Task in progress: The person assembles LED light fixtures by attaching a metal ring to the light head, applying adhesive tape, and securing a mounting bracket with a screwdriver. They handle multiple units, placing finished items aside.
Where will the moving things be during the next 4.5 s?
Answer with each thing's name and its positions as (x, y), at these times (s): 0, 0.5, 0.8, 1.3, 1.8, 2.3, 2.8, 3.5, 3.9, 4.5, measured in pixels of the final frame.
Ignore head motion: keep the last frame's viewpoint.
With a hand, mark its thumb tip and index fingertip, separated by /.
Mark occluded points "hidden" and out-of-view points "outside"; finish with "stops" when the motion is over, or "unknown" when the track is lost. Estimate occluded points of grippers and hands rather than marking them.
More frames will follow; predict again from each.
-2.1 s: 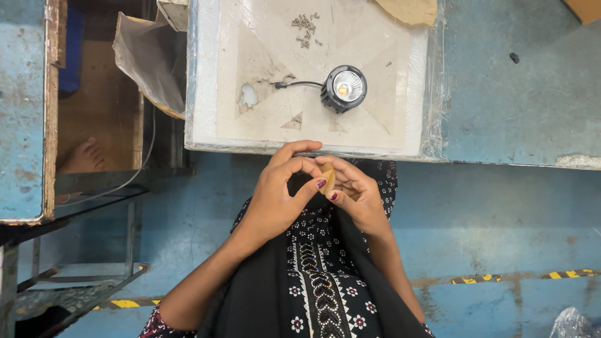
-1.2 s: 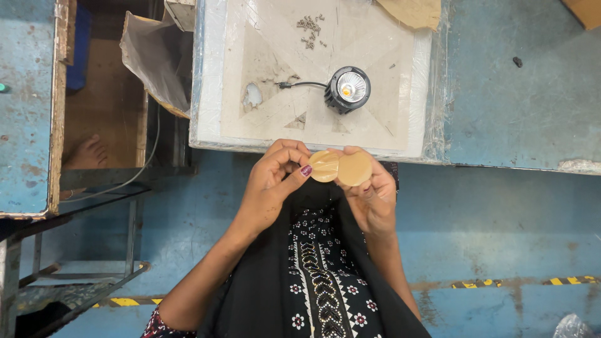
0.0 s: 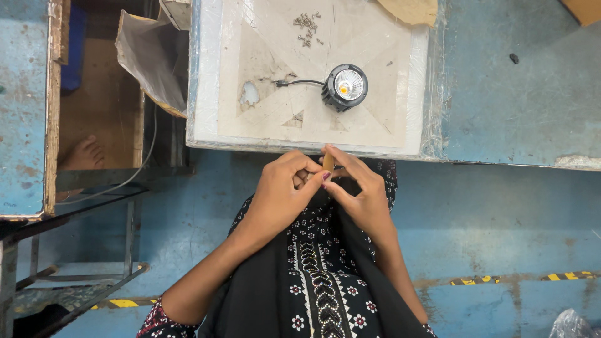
round clear lens disc: (329, 163) (332, 187) (331, 195) (301, 216) (298, 238) (305, 237) (305, 237) (308, 238) (308, 238) (304, 241)
round brown backing paper: (324, 172) (298, 160) hidden hidden hidden hidden hidden hidden hidden hidden
round brown backing paper: hidden (332, 187) (331, 195) (301, 216) (298, 238) (305, 237) (305, 237) (308, 238) (308, 238) (304, 241)
left hand: (324, 175)/(320, 173) (313, 160)/(315, 150) (150, 82)/(152, 77) (152, 95)/(148, 85) (302, 240)/(305, 242) (309, 234)/(312, 238) (309, 232)/(325, 218) (310, 234)/(328, 224) (304, 236)/(326, 222) (307, 238)/(319, 232)
right hand: (324, 188)/(330, 149) (349, 193)/(319, 174) (345, 204)/(319, 181) (308, 227)/(292, 194) (314, 252)/(288, 218) (321, 249)/(294, 217) (322, 250)/(295, 216) (324, 249)/(300, 215) (325, 252)/(297, 214) (319, 253)/(297, 216)

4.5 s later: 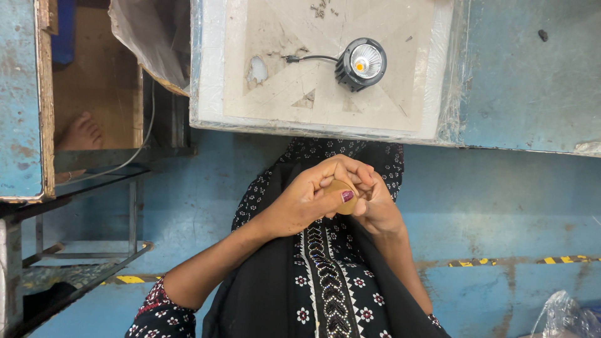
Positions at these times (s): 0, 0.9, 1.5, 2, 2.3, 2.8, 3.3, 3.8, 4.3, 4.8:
round clear lens disc: (342, 198) (345, 178) (333, 197) (327, 194) (328, 191) (328, 194) (328, 195) (328, 193) (325, 195) (320, 197)
round brown backing paper: (342, 198) (345, 178) (333, 197) (327, 194) (328, 191) (328, 194) (328, 195) (328, 193) (325, 195) (320, 197)
left hand: (347, 193)/(359, 187) (332, 181)/(333, 163) (339, 193)/(348, 195) (327, 187)/(340, 190) (331, 183)/(342, 187) (329, 187)/(339, 191) (334, 189)/(339, 195) (334, 191)/(341, 193) (331, 193)/(339, 194) (326, 192)/(330, 197)
right hand: (360, 209)/(329, 175) (350, 200)/(337, 161) (343, 206)/(322, 178) (345, 203)/(320, 173) (345, 202)/(320, 167) (344, 204)/(325, 173) (342, 209)/(334, 176) (343, 207)/(321, 165) (338, 209)/(322, 174) (334, 212)/(318, 174)

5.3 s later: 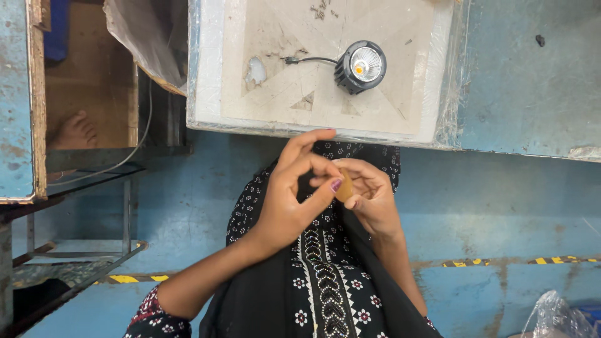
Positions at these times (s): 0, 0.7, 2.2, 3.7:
round clear lens disc: (344, 186) (347, 171) (347, 172) (422, 175)
round brown backing paper: (344, 186) (346, 171) (345, 171) (151, 55)
left hand: (337, 182)/(339, 176) (340, 191)/(339, 186) (344, 179)/(339, 174) (139, 52)/(132, 48)
right hand: (349, 202)/(335, 163) (342, 188)/(346, 150) (343, 189)/(344, 153) (438, 183)/(421, 141)

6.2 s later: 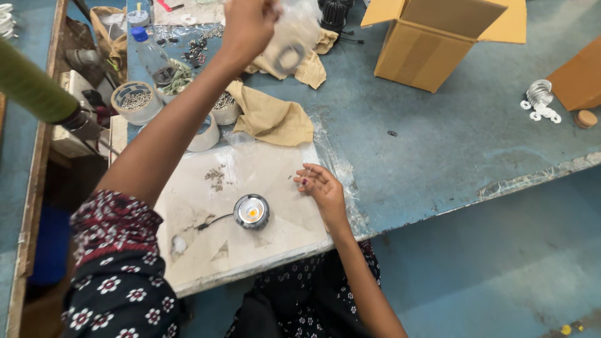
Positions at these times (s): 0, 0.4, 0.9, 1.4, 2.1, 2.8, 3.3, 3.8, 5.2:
round clear lens disc: (303, 179) (319, 182) hidden hidden hidden hidden hidden hidden (308, 171)
small clear plastic bag: (291, 39) (288, 166) (258, 160) (260, 158) (276, 174) (257, 163) (260, 180) (265, 184) hidden
black metal ring: (289, 58) (280, 171) hidden hidden (289, 174) (266, 186) (289, 235) stops
left hand: (281, 6)/(278, 5) (262, 152)/(263, 149) (314, 192)/(310, 187) (293, 191)/(294, 186) (280, 187)/(276, 192) (229, 212)/(227, 210) (267, 279)/(253, 251) (277, 220)/(268, 158) (92, 238)/(85, 229)
right hand: (304, 179)/(304, 165) (320, 188)/(319, 175) (327, 191)/(324, 181) (331, 193)/(326, 181) (335, 210)/(323, 191) (294, 169)/(288, 162) (303, 172)/(291, 165) (305, 176)/(293, 166) (293, 175)/(279, 167)

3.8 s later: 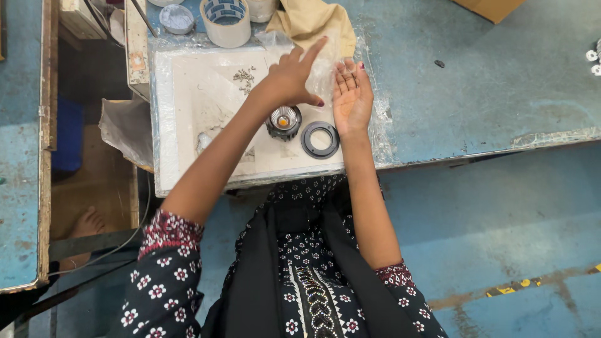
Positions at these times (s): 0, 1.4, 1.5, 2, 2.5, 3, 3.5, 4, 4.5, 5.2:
black LED light head with wire: (284, 122) (284, 122) (284, 122) (284, 122) (284, 122) (284, 122) (284, 122) (290, 127) (331, 163) (374, 201)
round clear lens disc: hidden (354, 71) (351, 69) (335, 78) (308, 144) stops
black metal ring: (320, 140) (320, 140) (320, 140) (320, 140) (310, 144) (304, 142) stops
left hand: (325, 108)/(328, 35) (131, 109)/(123, 99) (148, 123)/(147, 124) (103, 152)/(98, 147) (237, 147)/(223, 135) (237, 146)/(224, 131) (271, 143)/(230, 105) (286, 146)/(239, 98) (320, 187)/(287, 143) (320, 201)/(286, 159)
right hand: (366, 59)/(351, 51) (351, 59)/(334, 53) (345, 61)/(328, 54) (316, 76)/(321, 58) (293, 149)/(298, 124) (285, 153)/(287, 125) (300, 143)/(301, 128) (340, 135)/(339, 127) (329, 180)/(319, 167) (391, 191)/(345, 176)

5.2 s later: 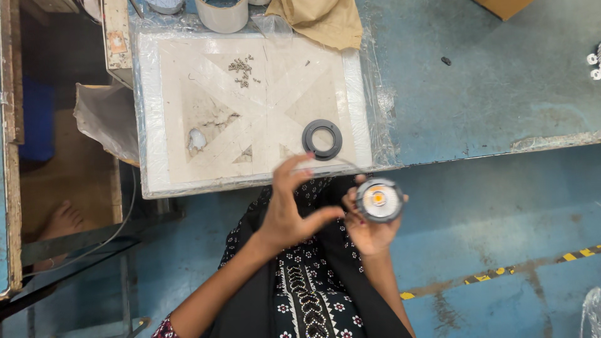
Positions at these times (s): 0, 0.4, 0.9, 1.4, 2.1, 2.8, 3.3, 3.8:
black LED light head with wire: (379, 200) (411, 169) (389, 174) (376, 170) (320, 132) (319, 130) (312, 133) (306, 129)
left hand: (340, 212)/(307, 167) (338, 158)/(315, 111) (342, 157)/(322, 104) (321, 163)/(319, 108) (255, 112)/(240, 82) (248, 106)/(239, 80) (244, 110)/(235, 84) (235, 105)/(229, 80)
right hand: (409, 197)/(360, 180) (442, 190)/(413, 153) (418, 183)/(389, 144) (406, 174)/(383, 133) (314, 151)/(319, 112) (308, 149)/(314, 104) (301, 157)/(309, 104) (294, 150)/(300, 93)

